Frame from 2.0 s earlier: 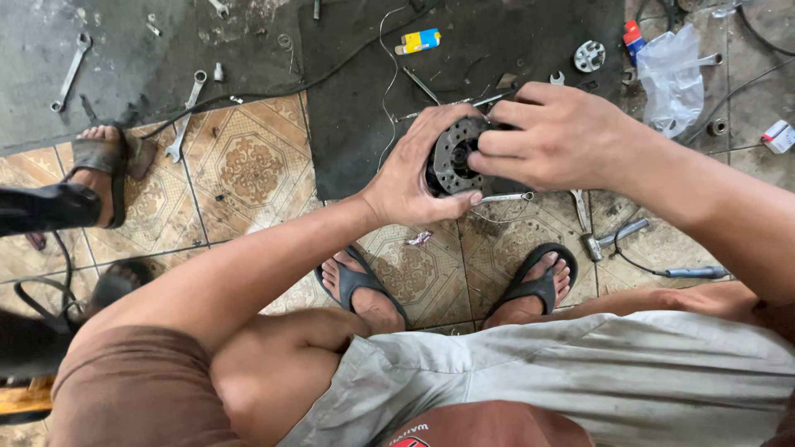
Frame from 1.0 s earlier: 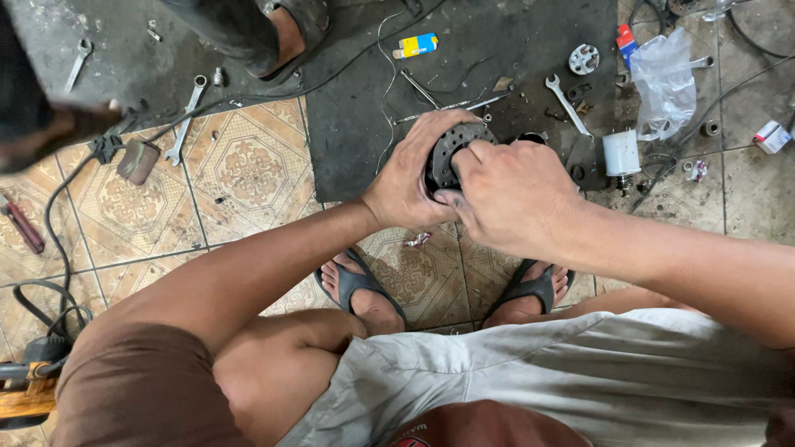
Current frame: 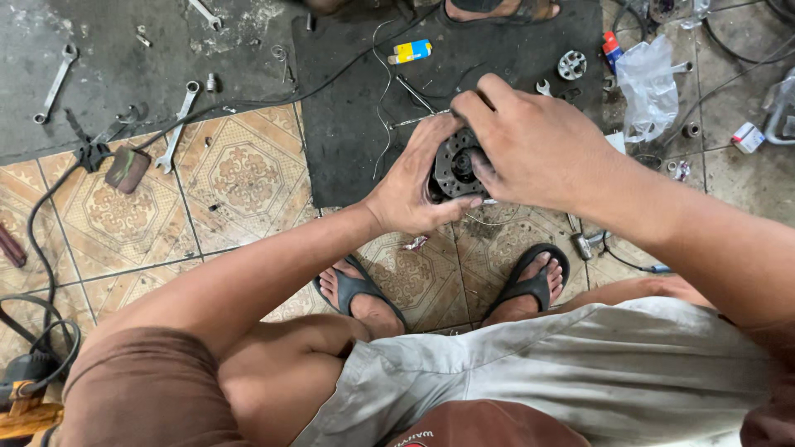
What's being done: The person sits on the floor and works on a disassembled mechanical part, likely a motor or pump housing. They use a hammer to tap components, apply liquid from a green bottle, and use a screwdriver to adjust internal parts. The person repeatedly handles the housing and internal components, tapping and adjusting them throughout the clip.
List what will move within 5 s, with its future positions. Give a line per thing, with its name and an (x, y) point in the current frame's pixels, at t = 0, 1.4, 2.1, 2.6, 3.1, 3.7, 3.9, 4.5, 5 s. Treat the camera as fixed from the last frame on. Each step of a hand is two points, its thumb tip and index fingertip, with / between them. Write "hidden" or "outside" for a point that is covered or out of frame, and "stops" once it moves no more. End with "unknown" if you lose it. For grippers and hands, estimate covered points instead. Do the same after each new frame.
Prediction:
white motor housing with perforated metal top: (458, 166) (466, 173) (440, 184) (433, 191) (436, 192) (447, 193) (455, 182) (451, 159) (458, 142)
left hand: (470, 207)/(459, 122) (471, 218)/(472, 130) (458, 205)/(463, 148) (457, 210)/(461, 176) (464, 211)/(467, 170) (458, 216)/(459, 164) (455, 220)/(450, 136) (471, 197)/(435, 117) (431, 148)/(418, 70)
right hand: (476, 165)/(463, 109) (482, 163)/(457, 121) (462, 171)/(451, 157) (462, 180)/(441, 165) (460, 169)/(445, 158) (457, 167)/(437, 162) (451, 161)/(429, 153) (485, 164)/(441, 130) (500, 205)/(468, 76)

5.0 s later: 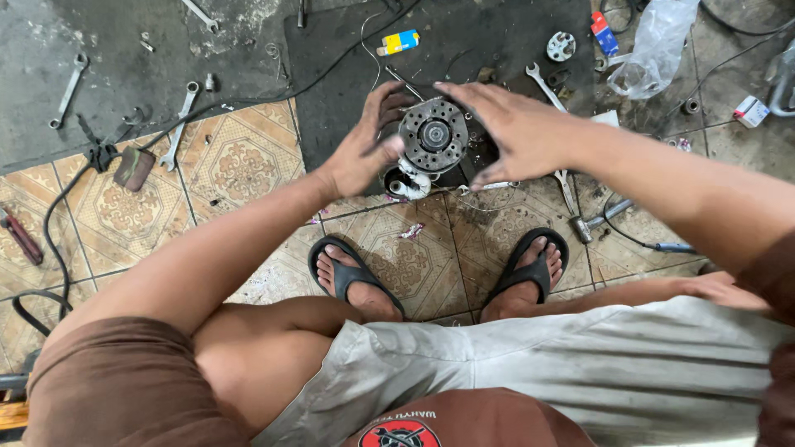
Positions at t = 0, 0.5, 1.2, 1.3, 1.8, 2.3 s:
left hand: (407, 144)/(396, 79) (409, 214)/(400, 123) (424, 219)/(404, 128) (423, 219)/(405, 125) (413, 209)/(406, 119) (415, 200)/(402, 112)
right hand: (472, 193)/(435, 82) (437, 193)/(439, 101) (429, 188)/(436, 104) (434, 189)/(435, 102) (433, 191)/(442, 102) (439, 178)/(436, 88)

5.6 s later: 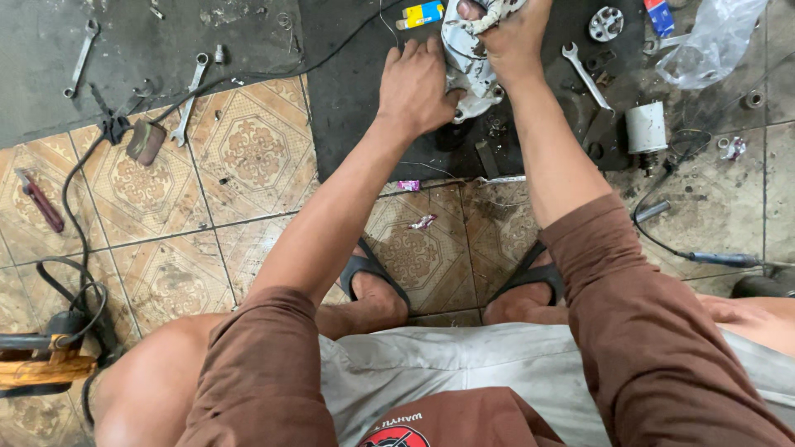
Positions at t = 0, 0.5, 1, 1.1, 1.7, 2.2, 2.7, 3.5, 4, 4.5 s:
white motor housing with perforated metal top: (472, 52) (467, 66) (479, 56) (477, 48) (463, 65) (449, 118) (446, 124) (449, 125) (451, 139) (465, 142)
left hand: (457, 97)/(432, 51) (455, 95)/(428, 48) (449, 101)/(432, 40) (451, 110)/(425, 49) (446, 138)/(413, 82) (430, 175)/(410, 115) (436, 173)/(407, 114) (411, 167)/(403, 60) (449, 187)/(440, 83) (463, 182)/(458, 84)

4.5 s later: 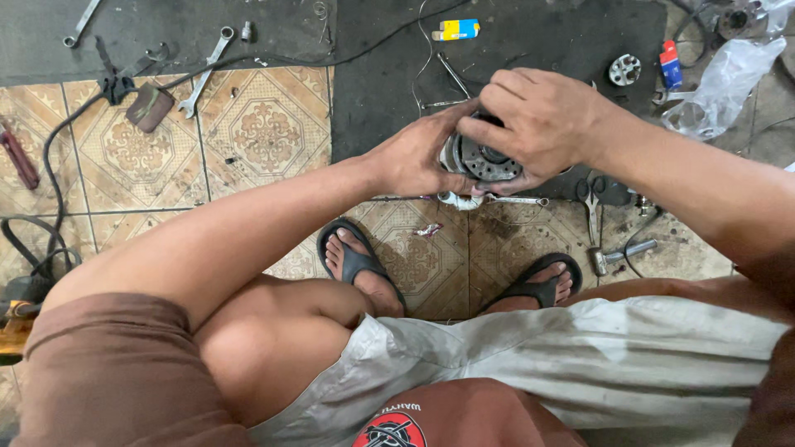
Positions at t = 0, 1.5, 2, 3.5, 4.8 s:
white motor housing with perforated metal top: (482, 154) (492, 140) (488, 138) (496, 137) (500, 167)
left hand: (475, 193)/(482, 96) (460, 166)/(481, 95) (482, 189)/(487, 81) (480, 181)/(493, 76) (349, 177)/(336, 167)
right hand: (488, 187)/(469, 121) (521, 178)/(492, 86) (501, 186)/(501, 106) (506, 185)/(515, 92) (651, 135)/(650, 112)

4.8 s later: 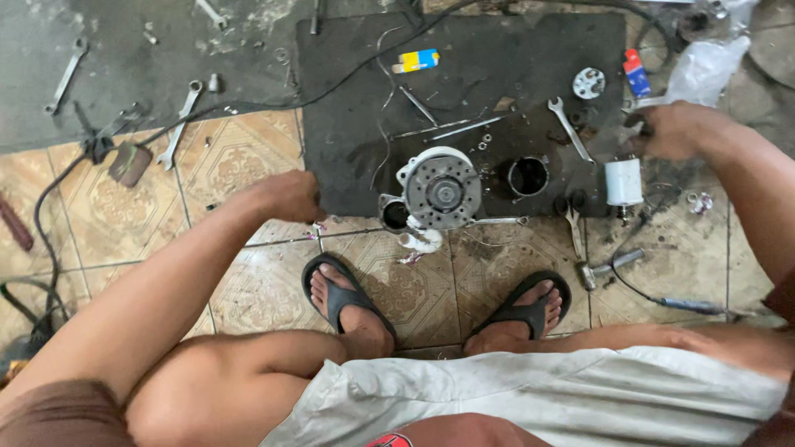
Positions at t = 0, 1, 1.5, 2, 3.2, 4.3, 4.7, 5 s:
round white end cap: hidden (238, 347) (236, 336) (188, 210) (471, 211) (525, 154) (466, 205) (464, 213)
left hand: (322, 216)/(309, 207) (275, 357)/(235, 354) (255, 339)/(206, 332) (209, 246)/(165, 173) (421, 248)/(507, 176) (374, 193)/(407, 141) (372, 196)/(413, 137) (397, 247)/(438, 139)

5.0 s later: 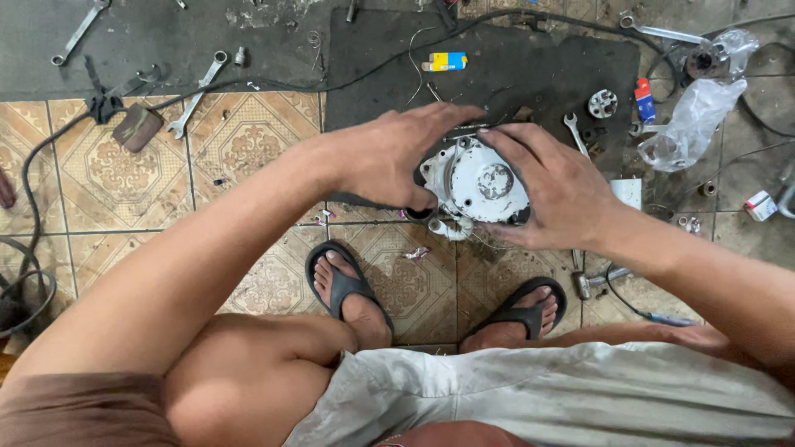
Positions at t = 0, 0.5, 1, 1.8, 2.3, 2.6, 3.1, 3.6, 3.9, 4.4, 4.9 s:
white motor housing with perforated metal top: (447, 186) (450, 205) (448, 208) (453, 209) (453, 211) (457, 195) (449, 194) (470, 196) (467, 195) (465, 195) (459, 185)
round white end cap: (487, 183) (486, 190) (483, 190) (480, 193) (479, 192) (482, 180) (473, 180) (475, 176) (468, 178) (480, 172) (488, 167)
small metal hammer: (598, 279) (598, 279) (598, 279) (598, 279) (598, 279) (598, 279) (598, 279) (598, 279) (599, 276) (599, 262) (768, 113)
left hand: (424, 206)/(475, 108) (449, 231)/(483, 123) (443, 230)/(484, 122) (445, 231)/(488, 141) (445, 227)/(488, 139) (446, 221)/(492, 135) (449, 210)/(482, 144) (445, 223)/(492, 127) (442, 220)/(484, 127) (451, 221)/(492, 118) (456, 212)/(487, 120)
right hand: (489, 231)/(488, 131) (484, 232)/(488, 136) (486, 240)/(490, 135) (492, 248)/(507, 146) (493, 247)/(507, 148) (590, 205)/(582, 151) (458, 133)/(485, 169) (726, 205)/(733, 208) (608, 294)/(593, 273) (596, 270)/(596, 254) (756, 162)/(753, 131)

